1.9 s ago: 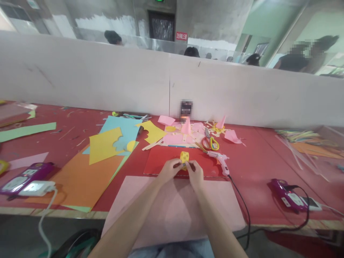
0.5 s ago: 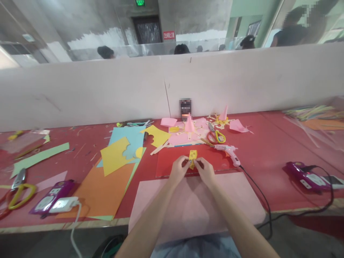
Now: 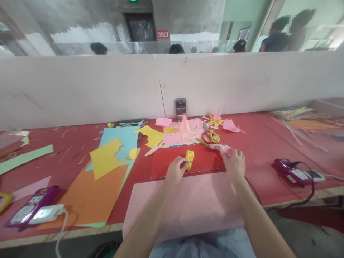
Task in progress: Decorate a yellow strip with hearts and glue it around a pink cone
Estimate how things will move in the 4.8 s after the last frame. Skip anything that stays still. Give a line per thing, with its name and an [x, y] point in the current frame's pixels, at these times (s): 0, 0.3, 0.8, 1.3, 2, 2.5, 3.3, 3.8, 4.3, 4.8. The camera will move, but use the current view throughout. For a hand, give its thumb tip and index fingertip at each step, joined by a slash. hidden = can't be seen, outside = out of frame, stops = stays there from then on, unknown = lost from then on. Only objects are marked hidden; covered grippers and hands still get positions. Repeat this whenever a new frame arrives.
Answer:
yellow paper strip with hearts: [189, 159] [189, 160] [189, 159] [189, 159] [188, 160] [188, 159] [187, 159] [168, 155] [163, 153] [174, 155]
pink hot glue gun: [224, 149] [224, 149] [238, 144] [232, 141] stops
pink paper cone on yellow base with sticks: [184, 126] [184, 126] [184, 126] [184, 126] [184, 126] [184, 126] [175, 118] [182, 124] [184, 144] [187, 152]
scissors with yellow and red handles: [210, 135] [210, 135] [210, 135] [210, 135] [210, 133] [203, 127] hidden hidden [211, 134] [211, 134]
left hand: [187, 163]/[188, 163] [187, 164]/[188, 165] [186, 163]/[188, 165] [185, 163]/[187, 165] [185, 164]/[187, 166] [184, 163]/[187, 165] [183, 161]/[186, 164] [164, 154]/[167, 157] [158, 154]/[161, 155] [166, 151]/[167, 152]
right hand: [224, 152]/[229, 149] [224, 152]/[226, 151] [241, 148]/[241, 148] [235, 143]/[236, 145] [199, 142]/[201, 141] [199, 128]/[201, 128] [180, 110]/[181, 113] [186, 113]/[190, 117] [188, 138]/[192, 141] [194, 149]/[194, 144]

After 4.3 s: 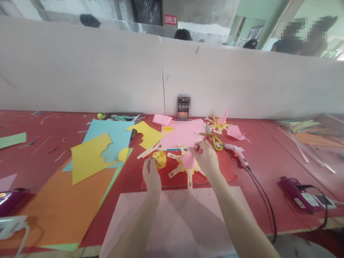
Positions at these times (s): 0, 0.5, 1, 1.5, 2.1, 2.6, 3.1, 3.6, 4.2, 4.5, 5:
yellow paper strip with hearts: [159, 160] [173, 164] [171, 167] [182, 168] [186, 169] [188, 169] [185, 176] [185, 182] [183, 186] stops
pink paper cone on yellow base with sticks: [189, 159] [192, 170] stops
left hand: [154, 160]/[157, 161] [163, 158]/[165, 160] [168, 161]/[169, 163] [172, 160]/[174, 165] [175, 163]/[175, 167] [175, 163]/[179, 165] [176, 163]/[178, 171] [179, 166]/[184, 172] [184, 173]/[182, 176] stops
right hand: [191, 146]/[194, 149] [196, 158]/[196, 151] [201, 158]/[195, 161] [194, 165]/[194, 171] [200, 160]/[200, 167] [201, 160]/[202, 168] [193, 170]/[197, 174] [191, 173]/[195, 175] [189, 177]/[190, 176] stops

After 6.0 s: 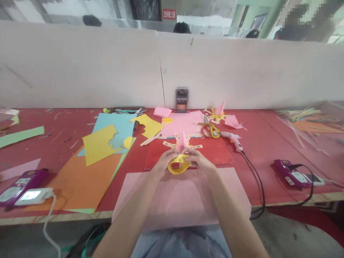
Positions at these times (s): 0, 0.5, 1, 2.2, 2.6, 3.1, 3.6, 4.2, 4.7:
yellow paper strip with hearts: [179, 165] [180, 161] [180, 156] [179, 157] [179, 157] [179, 154] [180, 154] stops
left hand: [179, 154]/[177, 157] [179, 152]/[178, 152] [185, 159]/[184, 151] [183, 157]/[182, 153] [181, 155]/[180, 153] [181, 155]/[180, 147] [180, 155]/[181, 148] [180, 153]/[180, 153] [179, 153]/[179, 152]
right hand: [185, 160]/[183, 156] [186, 154]/[187, 153] [185, 153]/[186, 151] [186, 153]/[183, 150] [185, 153]/[184, 152] [186, 152]/[186, 151] [186, 151]/[187, 151] [187, 149]/[187, 149] [186, 152]/[186, 154]

